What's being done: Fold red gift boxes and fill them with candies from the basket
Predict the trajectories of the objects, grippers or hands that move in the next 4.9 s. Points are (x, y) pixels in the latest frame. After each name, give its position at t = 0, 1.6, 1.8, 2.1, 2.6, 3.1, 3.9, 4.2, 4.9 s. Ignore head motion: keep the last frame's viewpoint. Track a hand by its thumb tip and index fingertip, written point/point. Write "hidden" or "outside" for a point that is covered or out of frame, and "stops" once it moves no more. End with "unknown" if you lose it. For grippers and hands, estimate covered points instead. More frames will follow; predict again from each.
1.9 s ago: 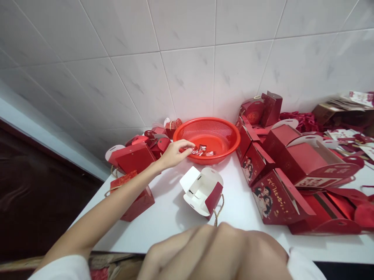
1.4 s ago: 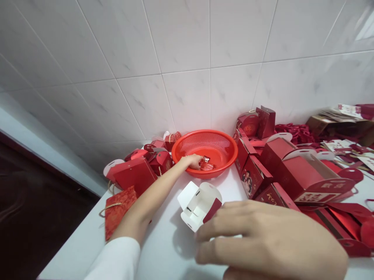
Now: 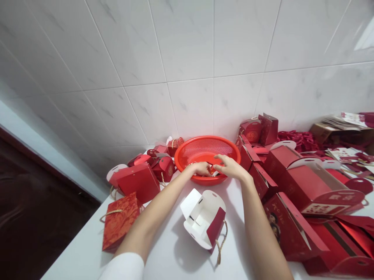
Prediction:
bunch of red and gold wrapped candies: hidden (236, 147) (236, 147) (236, 147) (234, 148) (233, 148) (227, 168) (215, 178) (208, 214)
handful of small wrapped candies: hidden hidden hidden hidden (215, 170) (210, 155) (203, 218) (203, 228) (203, 228)
left hand: (212, 176)/(211, 172) (202, 181)/(203, 176) (203, 179)/(203, 175) (205, 169)/(208, 165) (216, 178)/(216, 175) (217, 162)/(216, 162) (211, 205)/(215, 202) (198, 210)/(201, 203) (194, 226)/(199, 197)
right hand: (214, 165)/(212, 158) (237, 140)/(237, 141) (235, 141)/(236, 142) (235, 140)/(236, 142) (233, 141)/(234, 142) (232, 141)/(231, 141) (223, 164)/(220, 159) (208, 173)/(211, 167) (209, 206)/(206, 204)

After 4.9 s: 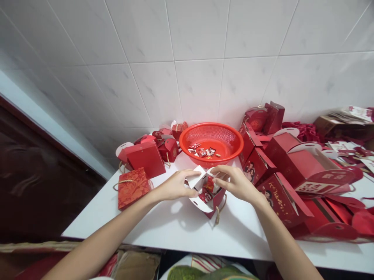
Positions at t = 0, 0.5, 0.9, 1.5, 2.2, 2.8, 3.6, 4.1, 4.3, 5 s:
small red gift box with rope handle: (209, 194) (211, 195) (212, 198) (214, 200) (215, 195) (216, 195) (213, 198) (207, 190) stops
bunch of red and gold wrapped candies: (210, 185) (209, 193) (212, 197) (213, 198) (214, 199) hidden hidden hidden hidden hidden
left hand: (198, 195)/(202, 173) (201, 194)/(208, 175) (203, 197)/(210, 175) (202, 197)/(210, 175) (209, 193)/(211, 176) (210, 204)/(216, 175) (211, 201)/(216, 188) (208, 190)/(207, 182) (207, 189)/(206, 181) (210, 203)/(211, 173)
right hand: (212, 178)/(209, 177) (216, 201)/(206, 195) (223, 187)/(213, 190) unknown

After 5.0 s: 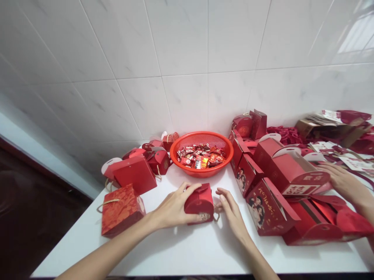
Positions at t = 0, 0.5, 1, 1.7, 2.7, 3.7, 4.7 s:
small red gift box with rope handle: (199, 205) (221, 145) (257, 123) (252, 133) stops
small red gift box with rope handle: (159, 161) (159, 161) (159, 161) (159, 161) (159, 161) (161, 163) (210, 197)
left hand: (202, 217)/(202, 184) (220, 146)/(217, 126) (259, 125)/(251, 110) (255, 136)/(245, 119) (155, 160)/(155, 160) (166, 157)/(167, 151) (217, 204)/(210, 209)
right hand: (221, 195)/(216, 191) (225, 194)/(219, 191) (221, 197)/(217, 192) (214, 202)/(212, 198) (212, 206)/(210, 204) (212, 207)/(209, 206) (233, 196)/(231, 186)

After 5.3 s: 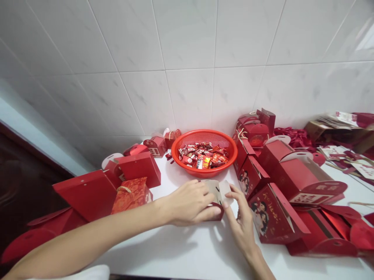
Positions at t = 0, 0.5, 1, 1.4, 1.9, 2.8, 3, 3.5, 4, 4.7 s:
small red gift box with rope handle: (212, 200) (204, 200) (204, 200) (204, 198) stops
left hand: (218, 212)/(207, 207) (204, 211)/(196, 178) (204, 194)/(199, 185) (209, 154)/(217, 154) (209, 153)/(212, 151) (224, 141)/(222, 140) (221, 145)/(222, 144) (228, 145)/(225, 145) (221, 160)/(227, 158) (231, 152)/(228, 151)
right hand: (226, 202)/(223, 198) (216, 203)/(220, 199) (214, 207)/(219, 187) (218, 205)/(220, 189) (219, 205)/(220, 191) (219, 205)/(218, 191) stops

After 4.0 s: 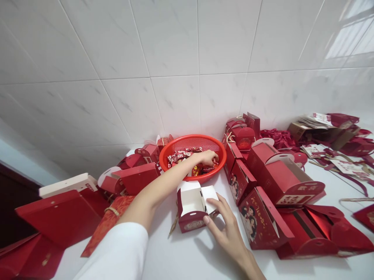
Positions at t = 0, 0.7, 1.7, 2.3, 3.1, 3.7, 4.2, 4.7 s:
handful of red wrapped candies: (213, 162) (214, 155) (216, 158) (202, 164) (197, 182) (190, 212) hidden hidden
left hand: (211, 165)/(216, 163) (220, 157)/(218, 156) (221, 159)/(220, 158) (204, 174)/(209, 172) (211, 192)/(202, 193) (197, 193)/(204, 193) (179, 197)/(186, 189) (181, 209)/(183, 188)
right hand: (208, 215)/(206, 203) (208, 215)/(206, 203) (207, 216)/(204, 203) (208, 212)/(201, 206) (207, 213)/(201, 207) (208, 213)/(202, 206) (210, 213)/(210, 197) (200, 224)/(196, 219)

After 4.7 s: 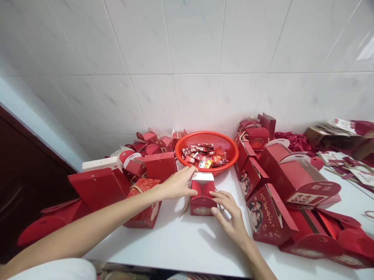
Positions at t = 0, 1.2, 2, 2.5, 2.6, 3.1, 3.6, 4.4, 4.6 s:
small red gift box with rope handle: (203, 195) (207, 205) (207, 206) (223, 198) (220, 199) (236, 191) (258, 129) (275, 129) (274, 129)
left hand: (196, 193)/(198, 176) (205, 207)/(200, 195) (215, 193)/(218, 176) (228, 183)/(229, 170) (230, 183)/(231, 170) (230, 162)/(238, 151) (260, 95)/(266, 88) (294, 107)/(297, 102) (289, 109)/(292, 103)
right hand: (213, 207)/(210, 202) (221, 196)/(217, 194) (216, 195)/(210, 177) (222, 190)/(220, 169) (223, 190)/(221, 169) (245, 189)/(250, 171) (221, 226)/(218, 216) (223, 222)/(218, 221) (222, 222)/(217, 221)

